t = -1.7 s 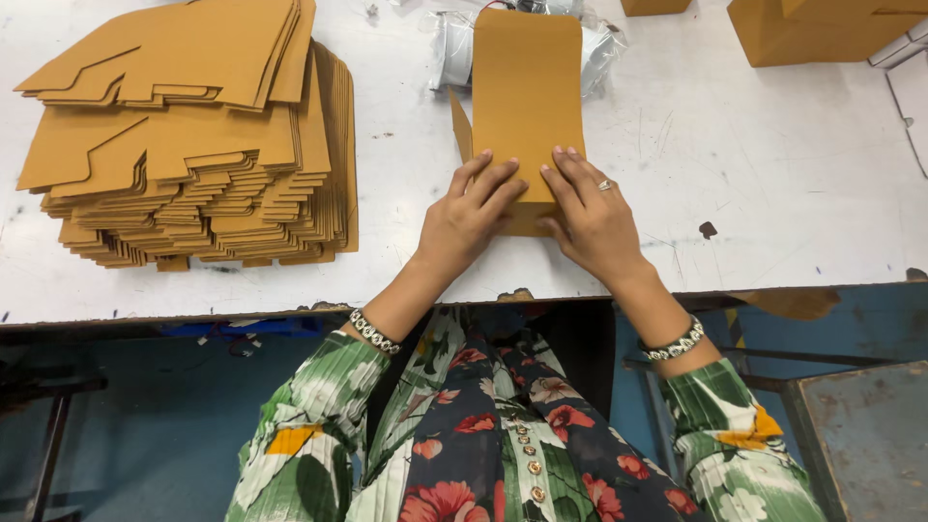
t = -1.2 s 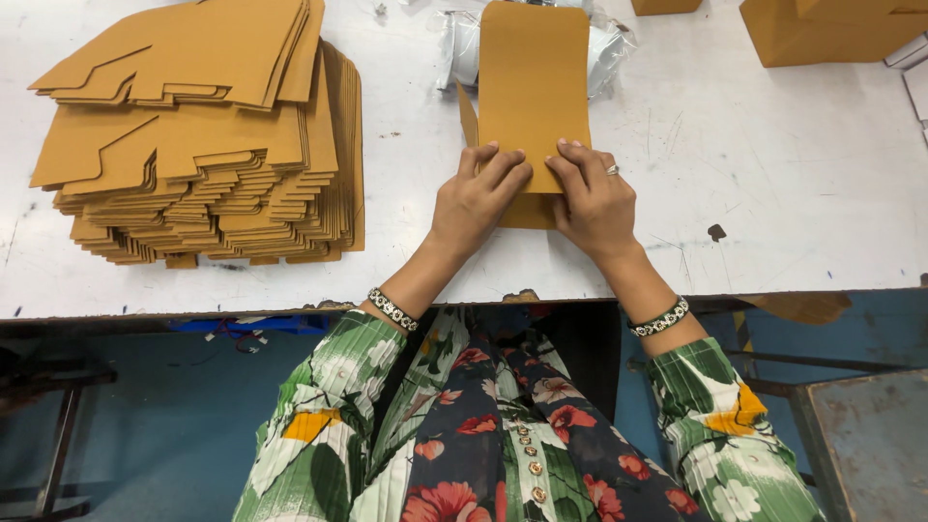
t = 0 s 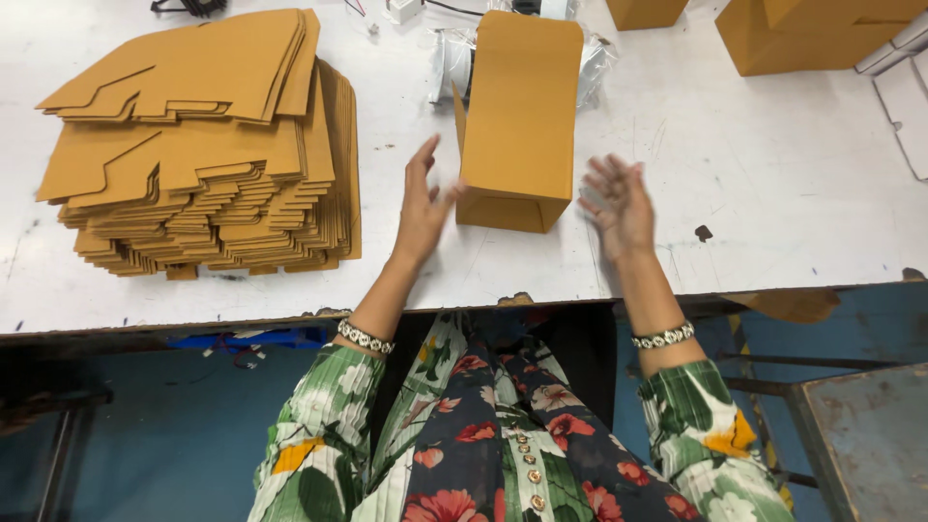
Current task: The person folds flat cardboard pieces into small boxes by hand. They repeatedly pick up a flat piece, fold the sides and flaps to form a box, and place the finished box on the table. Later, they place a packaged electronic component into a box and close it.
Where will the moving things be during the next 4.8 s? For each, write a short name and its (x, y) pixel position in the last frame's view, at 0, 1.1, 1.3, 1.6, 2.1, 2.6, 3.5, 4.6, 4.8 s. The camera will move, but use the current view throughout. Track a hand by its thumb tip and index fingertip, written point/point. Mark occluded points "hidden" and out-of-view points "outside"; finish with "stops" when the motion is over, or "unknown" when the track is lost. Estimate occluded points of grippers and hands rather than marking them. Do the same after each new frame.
brown cardboard box: (516, 152) (452, 201) (472, 196) (537, 185) (695, 40) (676, 24) stops
brown cardboard box: (186, 65) (186, 65) (186, 65) (186, 65) (186, 65) (184, 73) outside (566, 215) (563, 220)
left hand: (468, 178)/(436, 132) (455, 283)/(382, 188) (463, 282)/(396, 188) (501, 254)/(471, 183) (361, 115)/(334, 74) (260, 79)/(233, 76) (305, 22)/(297, 16) (486, 222)/(469, 194) (506, 239)/(484, 211)
right hand: (634, 166)/(604, 157) (567, 229)/(555, 233) (554, 223)/(548, 213) (532, 267)/(547, 212) (632, 137)/(694, 95) (575, 234)/(573, 217) (587, 230)/(585, 219) (569, 184)/(577, 159) (569, 189)/(576, 166)

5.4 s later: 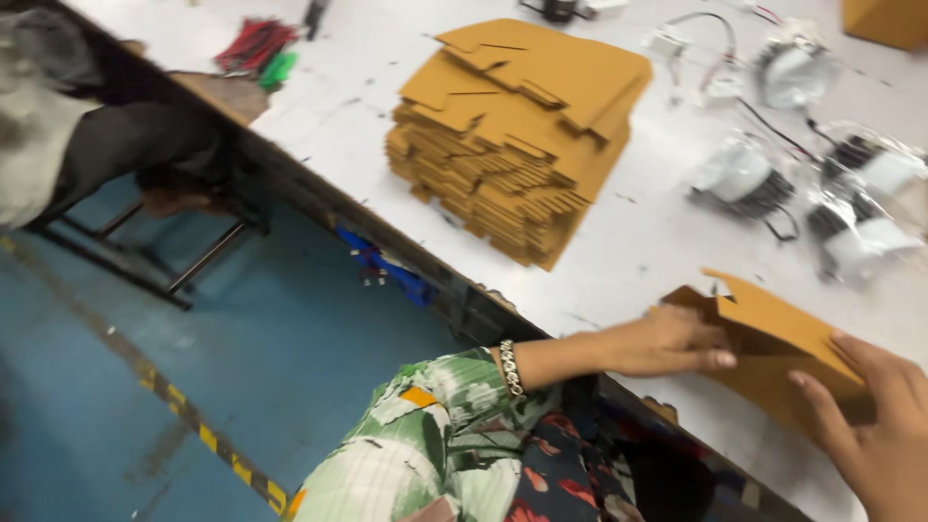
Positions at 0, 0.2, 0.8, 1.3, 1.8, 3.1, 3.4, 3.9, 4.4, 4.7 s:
brown cardboard box: (776, 355) (760, 354) (777, 341) (847, 355) outside (828, 398) (858, 382) (843, 397) (832, 405) (810, 390)
left hand: (723, 366)/(719, 356) (700, 384)/(701, 377) (674, 358)/(676, 350) (697, 329)/(713, 331) (823, 362)/(859, 285) (674, 429)/(714, 302) (721, 497)/(787, 475) (714, 412)/(783, 387) (705, 379)/(740, 357) (699, 342)/(711, 282)
right hand: (796, 380)/(840, 356) (734, 392)/(797, 342) (714, 352)/(757, 246) (779, 366)/(891, 269) (718, 377)/(910, 435) (853, 393)/(908, 378) (835, 386)/(896, 370) (889, 451)/(881, 369) (856, 436)/(850, 373) (862, 429)/(853, 362)

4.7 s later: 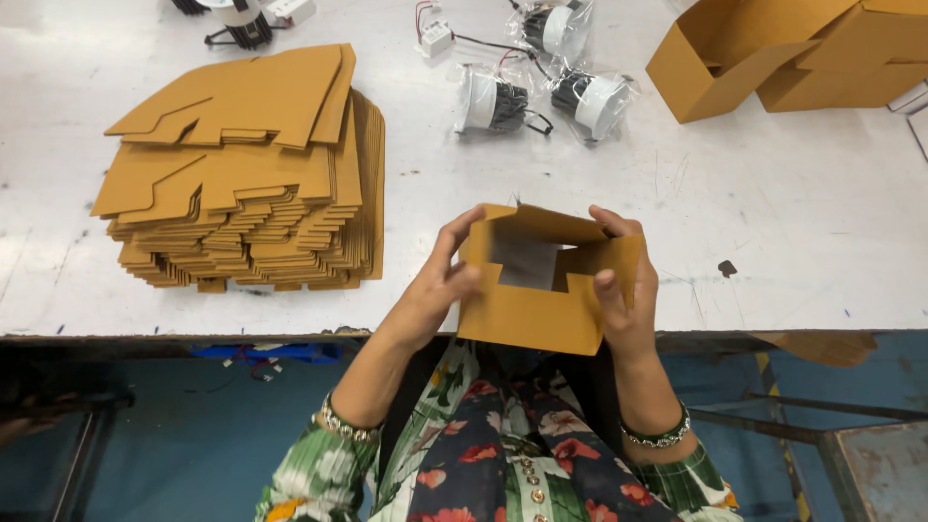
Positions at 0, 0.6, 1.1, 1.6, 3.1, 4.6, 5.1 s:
brown cardboard box: (539, 278) (542, 280) (536, 279) (516, 278) (511, 269) (582, 185) (763, 145)
left hand: (482, 279)/(478, 217) (516, 281)/(494, 230) (505, 274)/(508, 236) (489, 294)/(498, 294) (485, 268)/(471, 219) (504, 291)/(507, 273) (511, 295)/(513, 282)
right hand: (602, 276)/(591, 218) (617, 283)/(589, 218) (563, 277)/(574, 241) (565, 336)/(554, 251) (587, 270)/(580, 233) (573, 245)/(606, 203) (737, 209)/(776, 187)

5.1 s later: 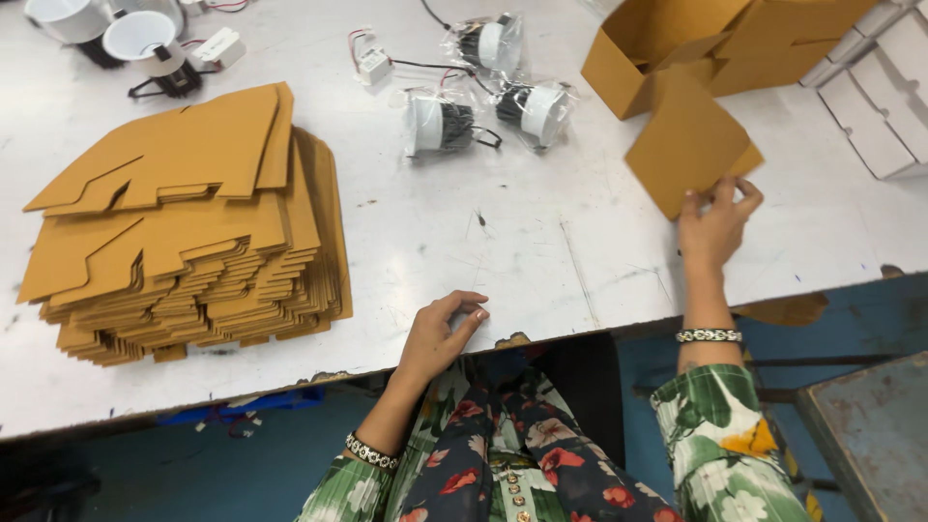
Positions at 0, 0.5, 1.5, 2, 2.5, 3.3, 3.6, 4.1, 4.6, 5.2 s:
brown cardboard box: (693, 148) (623, 126) stops
brown cardboard box: (162, 148) (162, 148) (155, 174) (270, 146) (452, 103) (548, 262) (551, 269) (534, 294) (530, 302) (545, 236)
left hand: (482, 315)/(482, 300) (493, 330)/(493, 315) (240, 146)/(199, 150) unknown
right hand: (685, 195)/(718, 169) (682, 157)/(706, 140) (548, 279)/(545, 266) (543, 277)/(540, 266) (577, 260)/(575, 253) (549, 219)/(565, 176) (547, 234)/(561, 190) (519, 302)/(529, 232) (546, 299)/(541, 230) (652, 171)/(575, 92)

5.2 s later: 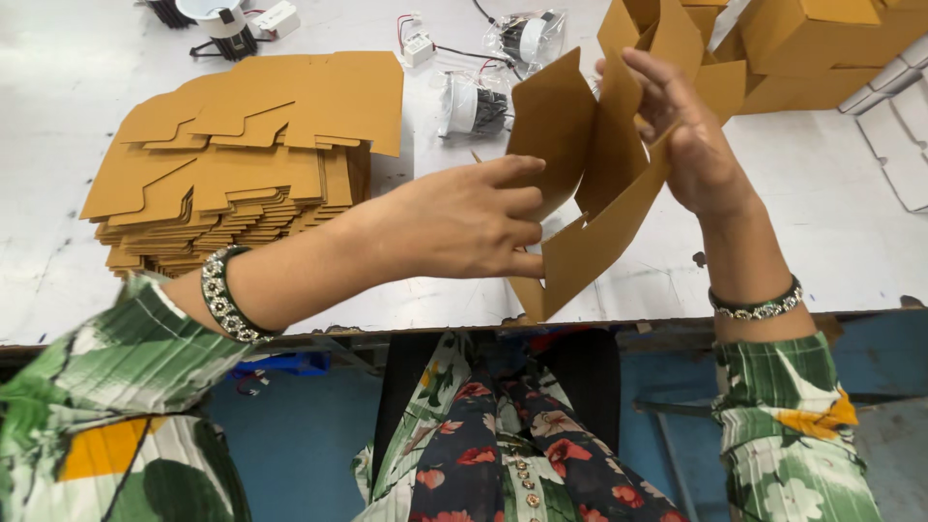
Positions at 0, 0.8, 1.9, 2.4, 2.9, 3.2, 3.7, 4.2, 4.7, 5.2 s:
brown cardboard box: (587, 181) (571, 228) (520, 232) (515, 231) (509, 230) (518, 232) (523, 238) (518, 204) (520, 202) (519, 184)
left hand: (502, 246)/(527, 252) (528, 325)/(561, 300) (512, 302)/(537, 240) (515, 298)/(531, 252) (417, 179)/(414, 141) (495, 221)/(498, 175) (496, 221)/(505, 175) (463, 238)/(489, 240) (478, 268)/(499, 241) (493, 236)/(508, 203)
right hand: (694, 137)/(627, 64) (608, 173)/(631, 145) (602, 242)/(581, 173) (538, 229)/(559, 191) (531, 224)/(555, 194) (537, 227)/(560, 193) (546, 233)/(567, 185) (548, 255)/(518, 242) (543, 299)/(522, 230) (533, 246)/(521, 207)

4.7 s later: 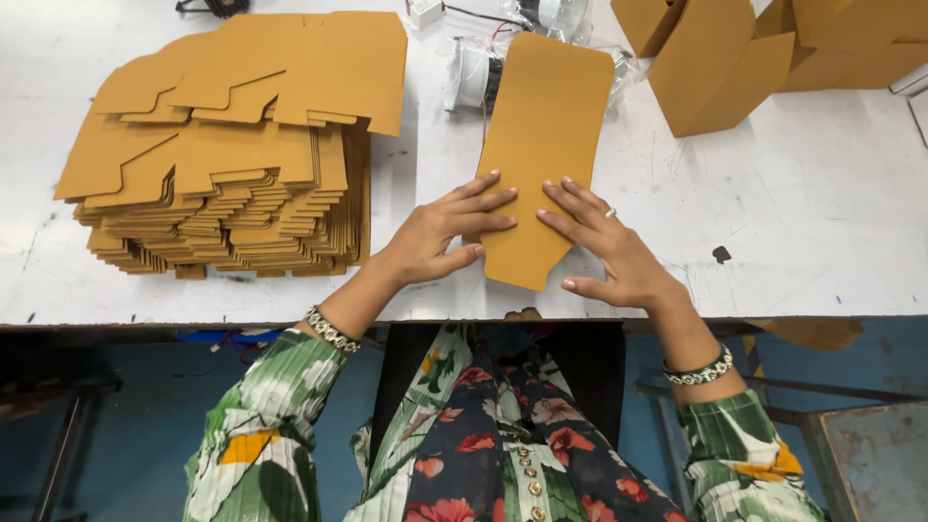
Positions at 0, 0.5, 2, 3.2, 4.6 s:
brown cardboard box: (536, 181) (537, 162) (537, 159) (577, 139) (692, 77)
left hand: (488, 250)/(511, 222) (505, 216)/(523, 182) (504, 205)/(524, 183) (488, 206)/(489, 179) (390, 93)/(389, 61)
right hand: (555, 286)/(537, 212) (548, 228)/(536, 187) (567, 224)/(547, 187) (591, 233)/(620, 189) (596, 254)/(611, 233)

